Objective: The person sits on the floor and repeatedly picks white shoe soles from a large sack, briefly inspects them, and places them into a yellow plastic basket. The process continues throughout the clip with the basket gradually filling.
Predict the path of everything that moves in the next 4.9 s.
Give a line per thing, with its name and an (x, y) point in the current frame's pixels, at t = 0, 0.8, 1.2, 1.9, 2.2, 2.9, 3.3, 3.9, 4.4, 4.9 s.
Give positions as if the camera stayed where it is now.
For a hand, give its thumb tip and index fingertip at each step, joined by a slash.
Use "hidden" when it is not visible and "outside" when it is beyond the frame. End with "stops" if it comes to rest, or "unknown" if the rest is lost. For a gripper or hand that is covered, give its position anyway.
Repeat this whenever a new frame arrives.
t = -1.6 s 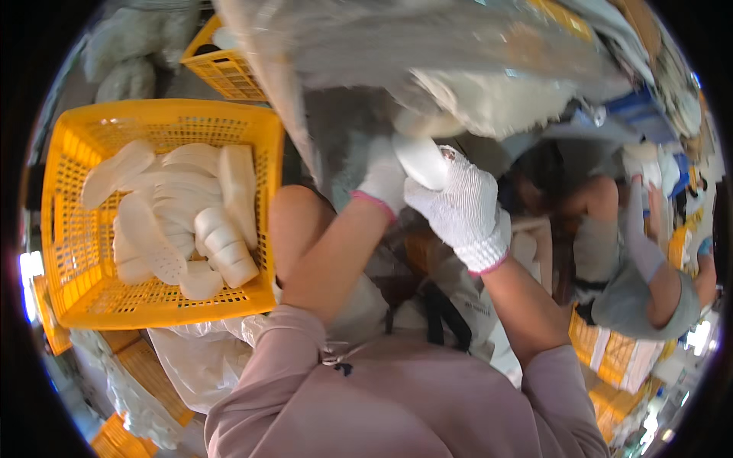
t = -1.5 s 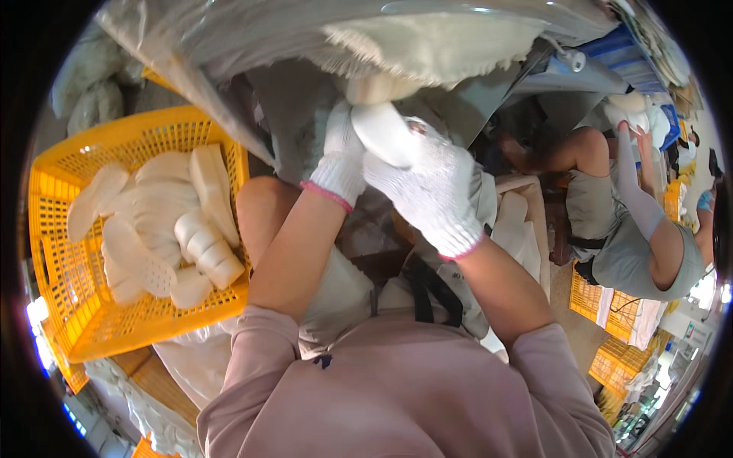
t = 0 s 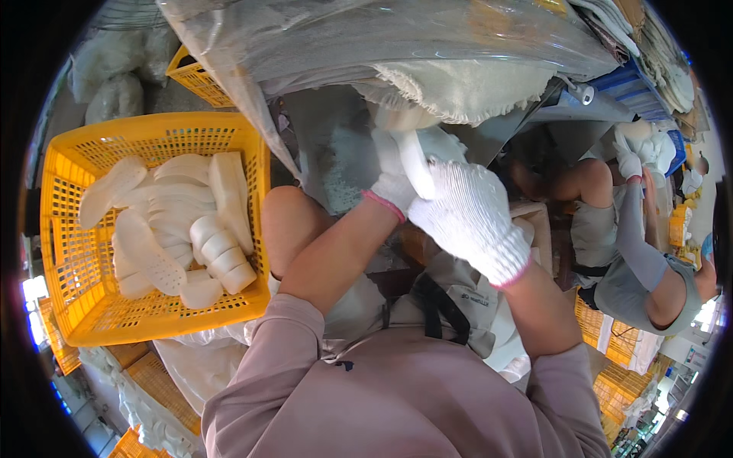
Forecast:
white shoe sole: (417, 163) (418, 161) (435, 173) (416, 169) (420, 180) hidden hidden hidden hidden hidden
white shoe sole: (149, 252) (149, 252) (149, 252) (149, 252) (149, 252) (138, 244) (133, 240) (374, 312) (524, 199) (452, 185)
left hand: (377, 120)/(444, 121) (375, 113)/(420, 104) (420, 150)/(442, 138) (363, 129)/(403, 128) (367, 135)/(408, 135) (424, 211)/(423, 204) (149, 232)/(139, 237) (351, 276)/(343, 247) (460, 132)/(467, 128) (434, 170)/(426, 157)
right hand: (423, 210)/(426, 184) (415, 200)/(421, 178) (425, 238)/(432, 211) (409, 212)/(423, 187) (427, 238)/(436, 209) (494, 240)/(494, 245) (530, 240)/(530, 249) (480, 243)/(469, 216) (512, 238)/(525, 213) (469, 123)/(470, 116)

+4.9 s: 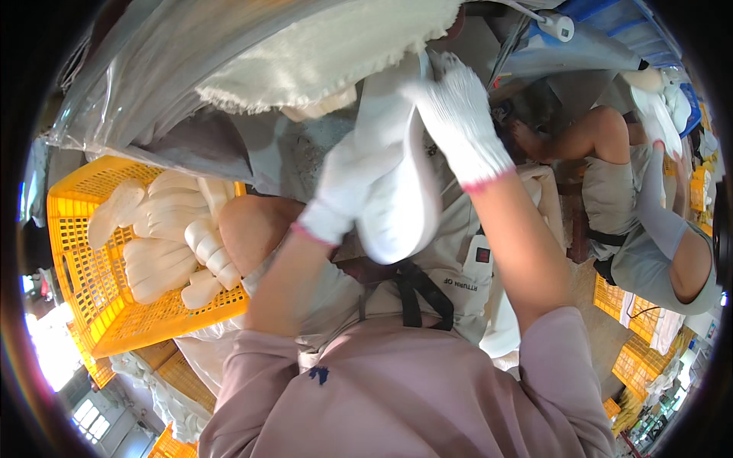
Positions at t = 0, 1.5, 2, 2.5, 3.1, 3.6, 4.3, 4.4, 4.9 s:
white shoe sole: (395, 166) (343, 144) (370, 209) (356, 178) (330, 143) (331, 123) (347, 201) (336, 169) (375, 195)
left hand: (390, 148)/(386, 133) (337, 93)/(367, 87) (336, 93)/(386, 98) (324, 108)/(395, 100) (334, 99)/(366, 93) (332, 106)/(354, 97) (323, 109)/(366, 112) (320, 101)/(358, 99) (331, 114)/(352, 104)
right hand: (413, 88)/(424, 79) (359, 168)/(373, 160) (351, 199)/(351, 160) (372, 226)/(388, 201) (326, 158)/(351, 134) (321, 137)/(339, 127) (349, 223)/(347, 181) (326, 192)/(321, 165) (409, 219)/(424, 186)

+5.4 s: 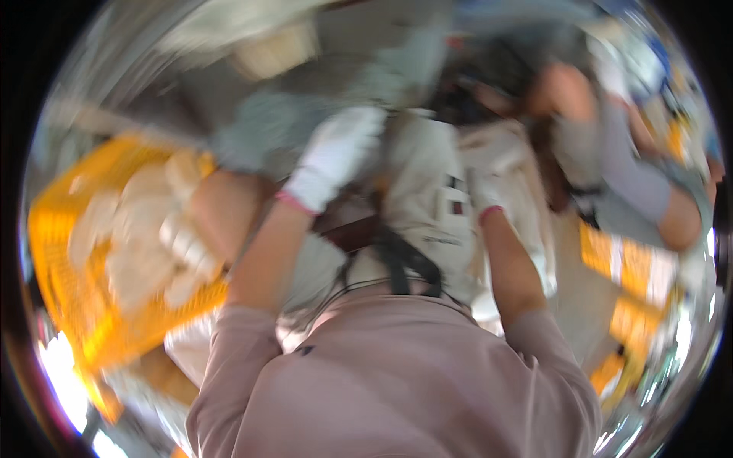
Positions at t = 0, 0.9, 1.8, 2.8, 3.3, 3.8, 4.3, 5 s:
white shoe sole: hidden hidden (124, 273) (184, 236) (175, 242) (114, 286) (439, 136) (339, 126)
white shoe sole: hidden hidden (144, 280) (196, 284) (218, 285) stops
left hand: (373, 116)/(378, 121) (170, 268)/(164, 263) (100, 281)/(94, 275) (170, 206)/(166, 202) (210, 253)/(204, 239) (99, 321)/(86, 315) (389, 91)/(399, 85) (338, 111)/(329, 88)
right hand: (475, 172)/(482, 177) (312, 239)/(300, 209) (172, 305)/(145, 254) (232, 300)/(210, 286) (177, 239)/(166, 220) (196, 238)/(176, 194) (467, 211)/(484, 175) (373, 34)/(387, 36)

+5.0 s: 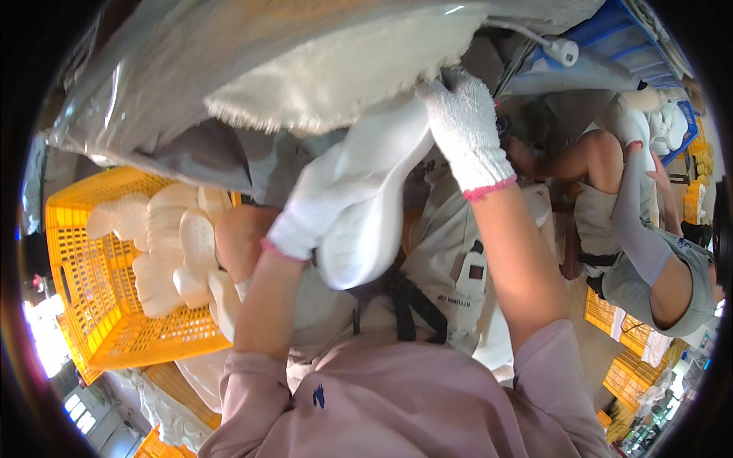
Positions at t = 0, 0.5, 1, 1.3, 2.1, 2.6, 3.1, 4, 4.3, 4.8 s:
white shoe sole: (372, 189) (423, 96) (441, 142) (369, 187) (367, 191) (377, 159) (362, 153) (377, 226) (375, 181) (372, 210)
left hand: (374, 174)/(368, 143) (386, 91)/(385, 92) (420, 127)/(422, 123) (328, 124)/(370, 115) (310, 104)/(360, 86) (336, 113)/(400, 105) (333, 117)/(369, 115) (338, 112)/(373, 113) (359, 105)/(372, 96) (323, 123)/(354, 117)
right hand: (421, 98)/(434, 99) (445, 110)/(463, 104) (436, 199)/(430, 166) (365, 220)/(353, 192) (334, 199)/(335, 164) (367, 212)/(370, 177) (337, 183)/(353, 152) (330, 238)/(335, 184) (333, 219)/(330, 183) (396, 245)/(427, 210)

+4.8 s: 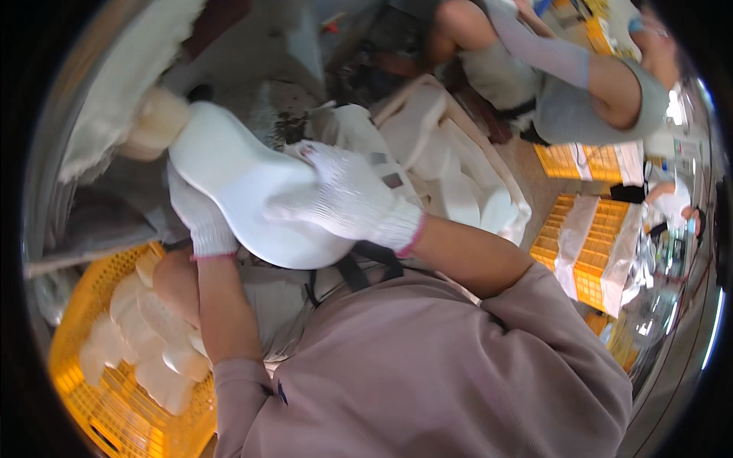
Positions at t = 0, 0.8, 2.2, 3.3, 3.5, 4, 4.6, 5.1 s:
white shoe sole: (170, 332) (164, 320) (267, 129) (246, 177) (215, 141) (270, 167) (256, 180) (232, 152)
left hand: (181, 147)/(206, 124) (150, 306)/(133, 307) (242, 104)/(240, 101) (190, 136)/(237, 105) (186, 131)/(207, 106) (205, 129)/(226, 111) (199, 149)/(248, 114) (212, 123)/(223, 101)
right hand: (286, 203)/(303, 156) (468, 178)/(473, 182) (253, 86)/(264, 69) (281, 214)/(248, 187) (215, 178)/(216, 160) (217, 183)/(218, 152) (279, 238)/(257, 185) (222, 184)/(216, 157)

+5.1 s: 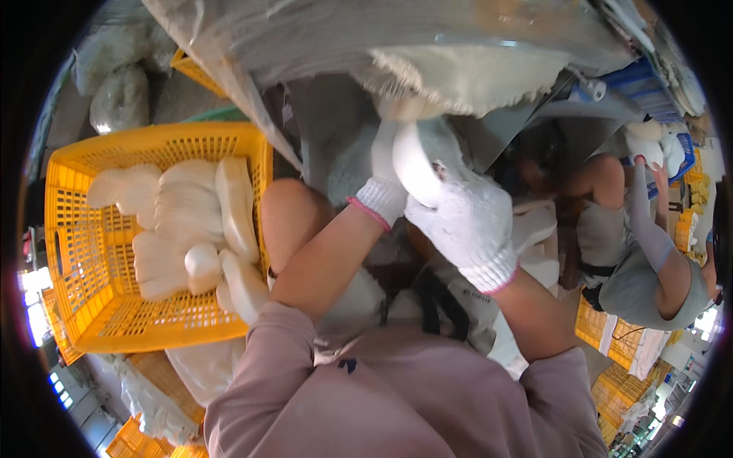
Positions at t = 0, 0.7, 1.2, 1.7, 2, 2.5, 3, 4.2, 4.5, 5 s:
white shoe sole: (421, 160) (412, 137) (442, 218) (423, 189) (445, 203) (412, 185) (390, 167) (392, 167) (556, 308) (520, 339)
left hand: (408, 120)/(424, 110) (414, 126)/(403, 118) (394, 117)/(418, 110) (390, 100)/(426, 115) (386, 140)/(437, 138) (363, 101)/(378, 104) (353, 109)/(365, 106) (377, 127)/(395, 127) (435, 185)/(430, 195) (392, 188)/(386, 177)
right hand: (414, 182)/(427, 159) (396, 155)/(411, 142) (405, 184)/(406, 149) (402, 199)/(396, 177) (451, 263)/(452, 228) (433, 213)/(445, 190) (389, 197)/(411, 188) (405, 183)/(413, 171) (545, 328)/(542, 319) (531, 326)/(552, 326)

